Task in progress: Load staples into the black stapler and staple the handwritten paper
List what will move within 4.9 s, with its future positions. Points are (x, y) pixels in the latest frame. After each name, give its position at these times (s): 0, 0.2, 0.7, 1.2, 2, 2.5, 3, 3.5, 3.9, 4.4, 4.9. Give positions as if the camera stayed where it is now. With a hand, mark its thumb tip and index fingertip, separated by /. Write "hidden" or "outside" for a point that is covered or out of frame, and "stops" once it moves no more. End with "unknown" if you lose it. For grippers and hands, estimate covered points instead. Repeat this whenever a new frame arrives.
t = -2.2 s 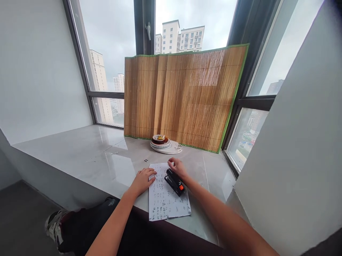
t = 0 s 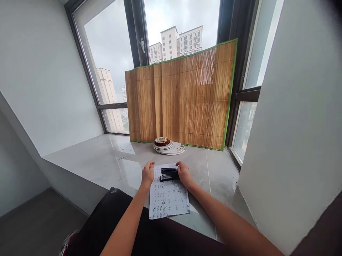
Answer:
strip of staples: (150, 162) (150, 162) (150, 162) (150, 162) (150, 162) (150, 162) (149, 163) (149, 167) (152, 170) (153, 171) (155, 171)
strip of staples: hidden hidden hidden hidden (159, 177) (182, 166) stops
left hand: (151, 166)/(155, 164) (148, 165)/(153, 165) (148, 164)/(152, 164) (155, 171)/(158, 170) (160, 176)/(161, 176) (150, 166)/(154, 171) (147, 165)/(150, 161) (149, 168)/(149, 169) (152, 168)/(154, 167) (155, 169)/(156, 168) (156, 171)/(158, 168)
right hand: (180, 167)/(176, 166) (178, 165)/(175, 166) (171, 171)/(166, 168) (169, 173)/(163, 172) (162, 180)/(160, 181) (181, 168)/(179, 169) (183, 169)/(180, 166) (171, 169)/(170, 167) (168, 180)/(163, 169) stops

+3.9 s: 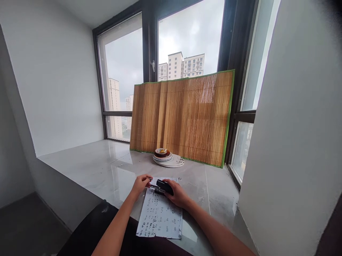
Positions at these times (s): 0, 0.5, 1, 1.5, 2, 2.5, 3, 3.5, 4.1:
black stapler: (164, 188) (164, 187) (164, 187) (164, 187) (164, 187) (165, 186) (167, 184) (173, 180) (170, 184)
left hand: (150, 179)/(153, 178) (154, 180)/(154, 179) (155, 182)/(156, 179) (153, 181)/(156, 181) (155, 186)/(157, 186) (157, 186)/(158, 186) (157, 184)/(159, 185) (156, 181)/(158, 181) (159, 187)/(160, 187)
right hand: (166, 193)/(162, 181) (166, 193)/(162, 181) (166, 194)/(162, 181) (166, 194)/(162, 181) (167, 194)/(162, 182) (168, 192)/(164, 181) (168, 189)/(166, 179) (174, 181)/(175, 176) (171, 185)/(170, 180)

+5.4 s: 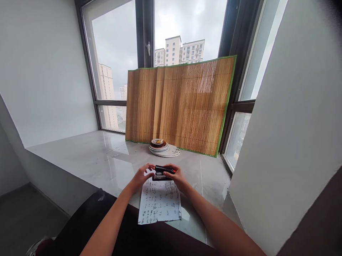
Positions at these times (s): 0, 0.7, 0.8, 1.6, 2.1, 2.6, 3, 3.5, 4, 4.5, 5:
black stapler: (163, 173) (175, 174) (173, 174) (172, 176) (170, 177) (169, 179) (171, 177) (164, 171) (147, 176) (160, 184) (183, 196)
handwritten paper: (160, 198) (147, 186) (147, 185) (147, 183) (146, 187) (146, 187) (146, 187) (146, 187) (146, 187) (155, 196) (163, 192)
left hand: (155, 173)/(156, 168) (150, 179)/(153, 173) (153, 181)/(153, 173) (155, 191)/(167, 186) (156, 193)/(167, 185) (155, 193)/(167, 187) (155, 193)/(167, 187) (149, 177)/(155, 178) (139, 170)/(143, 174) stops
right hand: (163, 173)/(164, 168) (174, 174)/(173, 169) (173, 176)/(172, 171) (170, 175)/(165, 170) (168, 177)/(162, 173) (168, 179)/(161, 176) (171, 179)/(165, 173) (163, 174)/(162, 168) (149, 183)/(149, 178) (160, 190)/(161, 184) (186, 173)/(185, 173)

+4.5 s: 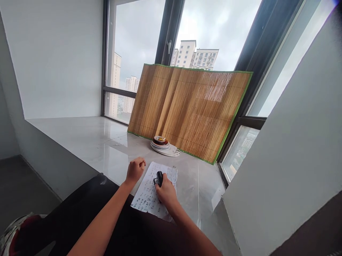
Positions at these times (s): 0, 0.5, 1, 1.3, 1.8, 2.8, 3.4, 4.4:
black stapler: (159, 179) (179, 194) (179, 194) (179, 194) (179, 194) (163, 175) stops
left hand: (142, 163)/(145, 167) (142, 163)/(145, 167) (142, 163)/(145, 167) (140, 163)/(144, 167) (148, 172)/(153, 169) (147, 176)/(152, 173) (151, 180)/(152, 169) (150, 178)/(151, 166)
right hand: (159, 185)/(160, 180) (186, 173)/(184, 174) (156, 166)/(157, 161) (144, 164)/(144, 157) (160, 168)/(160, 161) (167, 176)/(163, 169) (174, 172)/(169, 172) (166, 177)/(165, 170)

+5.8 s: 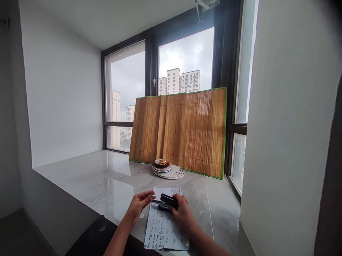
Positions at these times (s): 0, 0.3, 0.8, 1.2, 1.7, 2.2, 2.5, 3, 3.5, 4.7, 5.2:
strip of staples: hidden (158, 204) (158, 211) (160, 211) (183, 191) (188, 192) stops
strip of staples: hidden hidden hidden hidden hidden (147, 187) (146, 193) (147, 190) (154, 193) (156, 197) (155, 199)
left hand: (152, 196)/(153, 192) (158, 208)/(160, 200) (160, 214)/(161, 202) (160, 216)/(159, 204) (143, 187)/(143, 189) (145, 190)/(147, 187) (145, 194)/(147, 194) (147, 192)/(146, 194) (154, 194)/(155, 194) (158, 195)/(155, 200) (158, 195)/(156, 200)
right hand: (172, 205)/(171, 198) (163, 212)/(160, 204) (161, 215)/(157, 219) (160, 215)/(160, 217) (186, 197)/(184, 199) (193, 199)/(190, 192) (186, 197)/(182, 196) (182, 199)/(178, 197) (171, 203)/(169, 198) (170, 207)/(169, 201) (170, 207)/(169, 201)

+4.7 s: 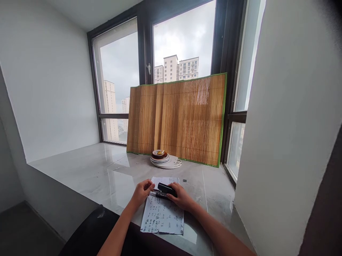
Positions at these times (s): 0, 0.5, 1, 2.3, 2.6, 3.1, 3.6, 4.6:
left hand: (155, 184)/(153, 189) (155, 184)/(154, 189) (155, 186)/(155, 190) (156, 188)/(154, 191) (155, 187)/(153, 191) (154, 187)/(152, 190) (153, 188)/(152, 187) (152, 191)/(155, 190)

